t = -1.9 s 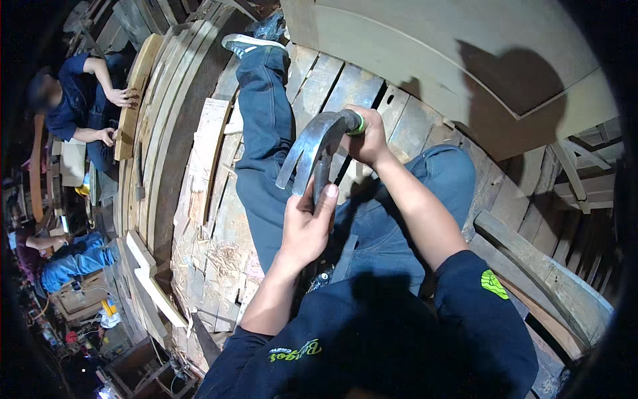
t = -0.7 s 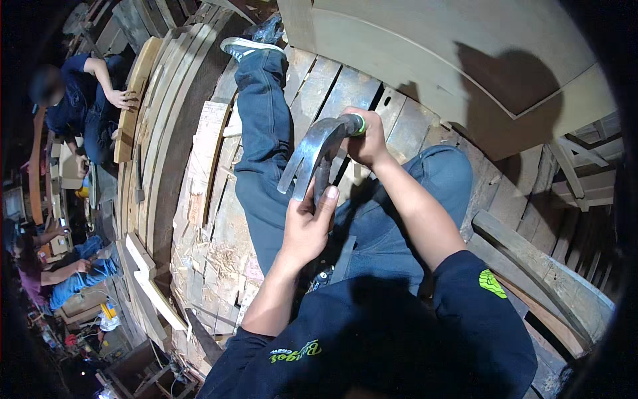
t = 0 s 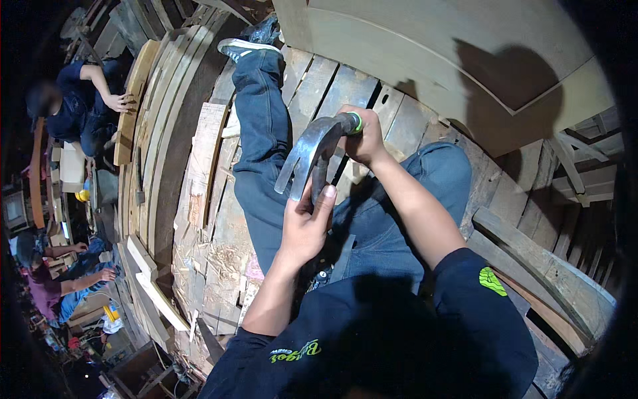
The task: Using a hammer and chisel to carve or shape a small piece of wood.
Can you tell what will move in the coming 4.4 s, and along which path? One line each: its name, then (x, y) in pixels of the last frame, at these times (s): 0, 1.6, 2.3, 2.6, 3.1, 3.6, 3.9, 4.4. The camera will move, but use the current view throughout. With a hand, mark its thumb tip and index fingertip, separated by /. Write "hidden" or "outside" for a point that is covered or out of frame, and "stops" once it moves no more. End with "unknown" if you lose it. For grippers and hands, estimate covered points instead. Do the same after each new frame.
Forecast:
steel claw hammer: (317, 160) (313, 151) (279, 152) (205, 226) (225, 225) (236, 225) (243, 222) (243, 222)
green-handled chisel: (355, 124) (345, 131) (338, 124) (328, 126) (327, 126) (349, 122) (364, 106) (382, 102)
left hand: (332, 185)/(330, 199) (330, 176)/(324, 194) (296, 184)/(296, 199) (202, 205)/(211, 214) (246, 238)/(246, 242) (253, 229)/(250, 233) (292, 192)/(281, 168) (408, 291)/(426, 247)
right hand: (333, 132)/(334, 128) (322, 133)/(325, 129) (319, 130)/(327, 127) (313, 134)/(319, 128) (312, 135)/(320, 128) (339, 122)/(350, 130) (340, 104)/(349, 114) (365, 81)/(371, 92)

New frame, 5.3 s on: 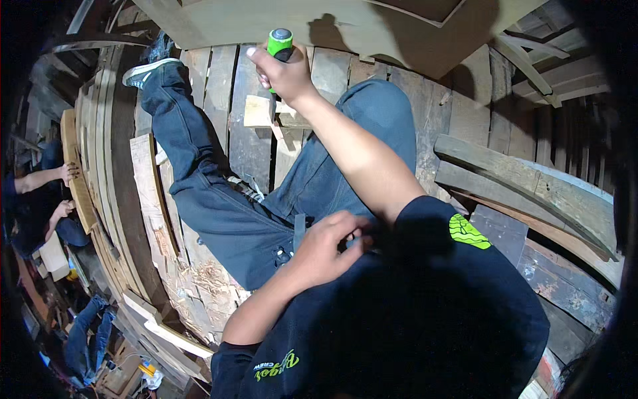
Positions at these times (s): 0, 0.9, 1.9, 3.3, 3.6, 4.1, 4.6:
left hand: (362, 233)/(366, 210) (358, 198)/(352, 195) (362, 200)/(354, 199) (349, 201)/(347, 199) (249, 176)/(249, 171) (193, 197)/(177, 196) (184, 191)/(176, 193)
right hand: (250, 53)/(261, 64) (249, 53)/(260, 65) (250, 55)/(259, 64) (247, 58)/(258, 67) (248, 59)/(257, 69) (245, 66)/(255, 74) (247, 71)/(255, 72)

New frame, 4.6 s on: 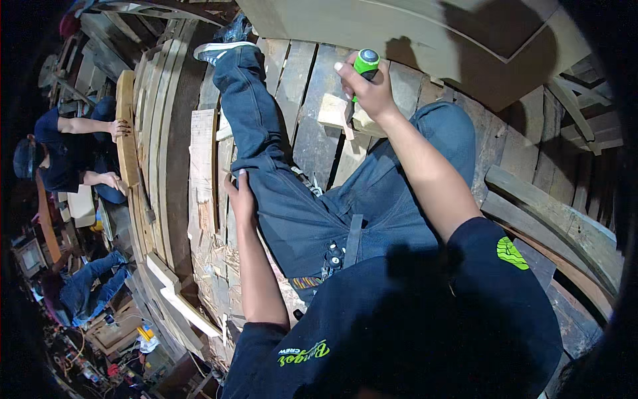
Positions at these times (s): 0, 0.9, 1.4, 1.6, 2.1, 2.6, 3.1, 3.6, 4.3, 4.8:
left hand: (243, 170)/(233, 171) (232, 170)/(246, 170) (232, 175)/(246, 170) (233, 175)/(247, 170) (234, 177)/(247, 172) (289, 230)/(256, 213) (298, 261)/(281, 233) (293, 260)/(277, 233) (281, 270)/(295, 263) (281, 268)/(299, 261)

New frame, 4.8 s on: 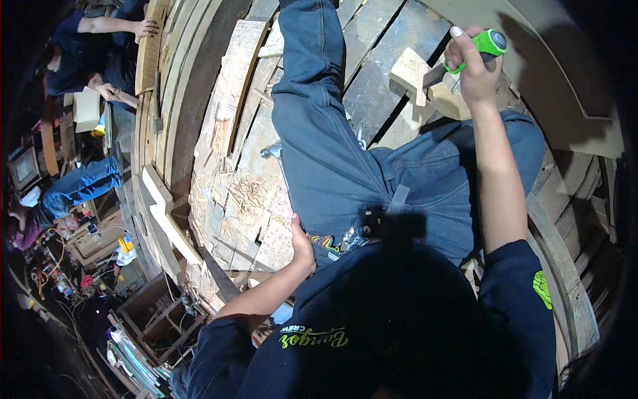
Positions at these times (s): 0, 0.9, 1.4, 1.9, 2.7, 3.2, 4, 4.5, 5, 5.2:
green-handled chisel: (464, 58) (463, 57) (466, 58) (465, 59) (466, 58) (466, 59) (465, 59) (465, 59) (422, 72) (381, 105)
left hand: (294, 214)/(313, 211) (294, 215)/(314, 211) (294, 214)/(312, 211) (293, 214)/(312, 210) (293, 214)/(311, 210) (292, 215)/(310, 210) (293, 214)/(311, 210) (293, 214)/(311, 209) (276, 178)/(272, 158) (359, 127)/(359, 102)
right hand: (455, 31)/(461, 44) (451, 32)/(457, 46) (449, 33)/(454, 46) (449, 32)/(453, 46) (447, 34)/(451, 46) (447, 33)/(452, 46) (446, 35)/(449, 43) (446, 34)/(450, 44) (398, 67)/(411, 68) (389, 112)/(384, 92)

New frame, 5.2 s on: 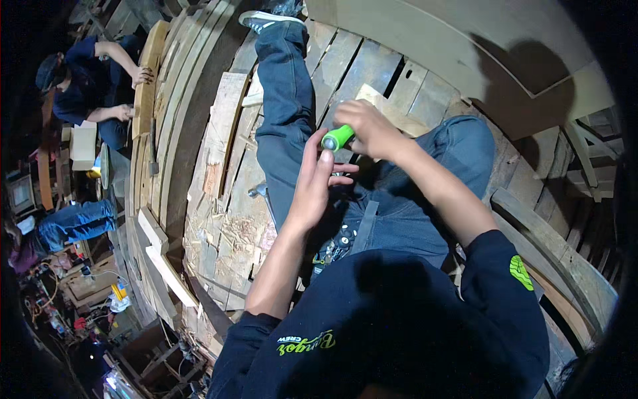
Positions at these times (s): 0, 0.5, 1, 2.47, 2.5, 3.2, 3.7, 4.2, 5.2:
green-handled chisel: (344, 135) (352, 162) (348, 131) (325, 109) (327, 107) (347, 96) (354, 102) (355, 102) (319, 144)
left hand: (324, 151)/(324, 134) (346, 173)/(348, 159) (343, 141)/(337, 123) (258, 100)/(305, 95) (258, 98)/(305, 93) (297, 86)/(336, 85) (312, 93)/(341, 91) (321, 92)/(345, 91) (259, 138)/(291, 135)
right hand: (351, 140)/(344, 123) (395, 104)/(386, 86) (378, 111)/(374, 96) (377, 95)/(373, 86) (376, 96)/(372, 86) (376, 102)/(373, 92) (375, 104)/(370, 93) (376, 102)/(371, 93) (405, 139)/(412, 119)

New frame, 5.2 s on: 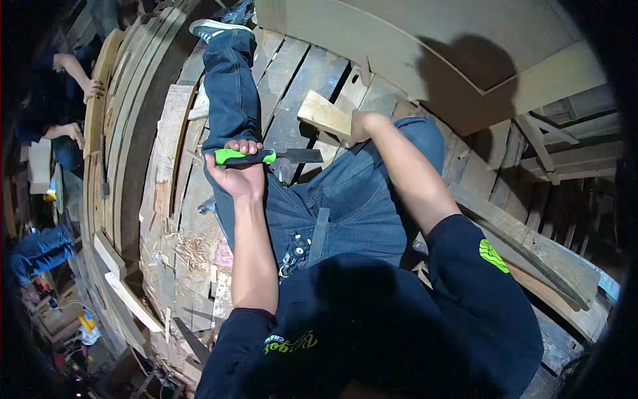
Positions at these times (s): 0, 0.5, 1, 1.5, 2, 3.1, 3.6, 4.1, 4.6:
green-handled chisel: (263, 157) (266, 154) (268, 152) (267, 156) (265, 153) (263, 164) (272, 147) (266, 152) (289, 192)
small notched wood block: (330, 118) (320, 78) (325, 85) (317, 74) (325, 98) (342, 154) (341, 145) (333, 143) (330, 147)
left hand: (204, 154)/(235, 149) (218, 144)/(243, 143) (222, 142)/(246, 141) (220, 145)/(244, 145) (220, 144)/(244, 144) (216, 174)/(252, 165) (239, 153)/(276, 150) (224, 159)/(266, 156) (288, 217)/(305, 193)
right hand: (351, 145)/(357, 125) (341, 100)/(353, 75) (344, 124)/(351, 85) (362, 91)/(355, 74) (358, 121)/(361, 91) (354, 155)/(358, 156) (357, 136)/(352, 143) (349, 135)/(349, 138) (346, 157)/(348, 158)

